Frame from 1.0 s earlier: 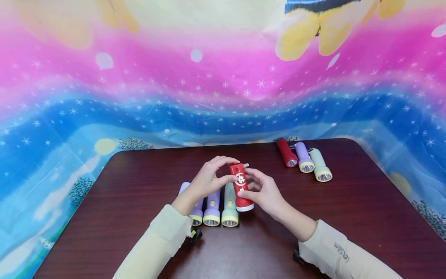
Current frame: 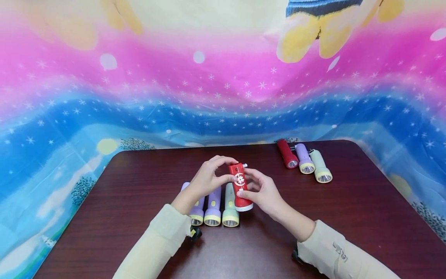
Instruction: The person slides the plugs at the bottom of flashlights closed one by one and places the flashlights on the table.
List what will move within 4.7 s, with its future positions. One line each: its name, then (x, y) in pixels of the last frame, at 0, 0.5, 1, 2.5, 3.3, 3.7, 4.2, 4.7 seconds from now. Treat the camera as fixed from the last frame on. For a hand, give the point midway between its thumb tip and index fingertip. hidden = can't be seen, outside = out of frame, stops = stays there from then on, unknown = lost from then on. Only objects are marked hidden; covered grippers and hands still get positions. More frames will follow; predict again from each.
red flashlight with white rim: (240, 187) (240, 186) (240, 186) (239, 187) (245, 185) (250, 185) (250, 188) (249, 193)
left hand: (240, 171) (239, 171) (238, 171) (235, 172) (237, 171) (227, 173) (220, 182) (224, 193)
right hand: (241, 181) (240, 181) (241, 181) (238, 182) (247, 175) (251, 174) (251, 178) (251, 182)

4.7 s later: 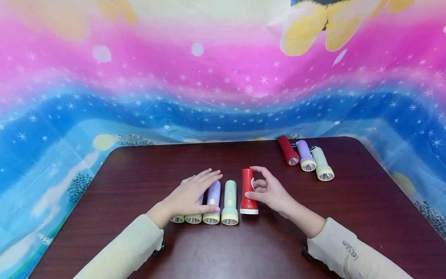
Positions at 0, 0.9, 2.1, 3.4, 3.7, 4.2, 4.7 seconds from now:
red flashlight with white rim: (249, 191) (247, 196) (248, 203) stops
left hand: (223, 192) (231, 198) unknown
right hand: (251, 181) (248, 187) (249, 191) (287, 159) (291, 151) (292, 147) (290, 151)

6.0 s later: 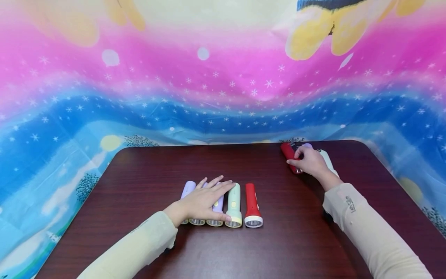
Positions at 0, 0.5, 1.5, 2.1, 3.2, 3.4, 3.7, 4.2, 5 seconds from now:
dark red flashlight: (291, 157) (290, 159) (289, 160) (288, 159) (283, 164) (281, 165) (277, 166) (270, 167) (262, 170)
right hand: (295, 161) (294, 158) (292, 155) (291, 155) (285, 159) (283, 161) (280, 161) (274, 161) (265, 163)

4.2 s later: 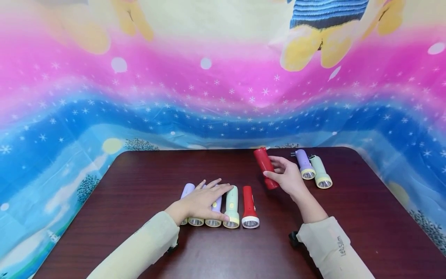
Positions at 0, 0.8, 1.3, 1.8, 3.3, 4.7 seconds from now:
dark red flashlight: (266, 168) (258, 170) (248, 168) (242, 166) (238, 169) (238, 169)
left hand: (234, 203) (234, 171) (238, 154) (243, 150) (241, 154) (240, 156)
right hand: (270, 164) (261, 165) (251, 164) (245, 162) (239, 166) (239, 166)

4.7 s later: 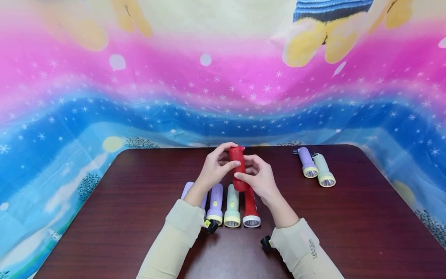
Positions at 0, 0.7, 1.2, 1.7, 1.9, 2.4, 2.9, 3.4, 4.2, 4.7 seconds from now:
dark red flashlight: (239, 168) (240, 169) (241, 170) (241, 168) (241, 169) (242, 170) (244, 171) (245, 171) (253, 172) (257, 173)
left hand: (241, 155) (242, 155) (242, 156) (242, 155) (243, 156) (244, 157) (245, 158) (242, 161) (233, 171) (227, 180)
right hand: (240, 165) (241, 165) (242, 166) (242, 166) (242, 166) (242, 167) (244, 168) (246, 168) (255, 168) (260, 168)

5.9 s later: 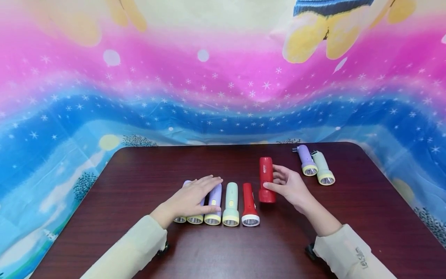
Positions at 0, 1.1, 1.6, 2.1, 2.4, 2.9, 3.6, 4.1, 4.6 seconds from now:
dark red flashlight: (266, 180) (269, 191) (271, 197) (268, 201) (268, 202) (268, 201) (269, 203) (267, 206) (266, 205)
right hand: (270, 174) (273, 186) (273, 191) (270, 195) (269, 191) (269, 190) (270, 192) stops

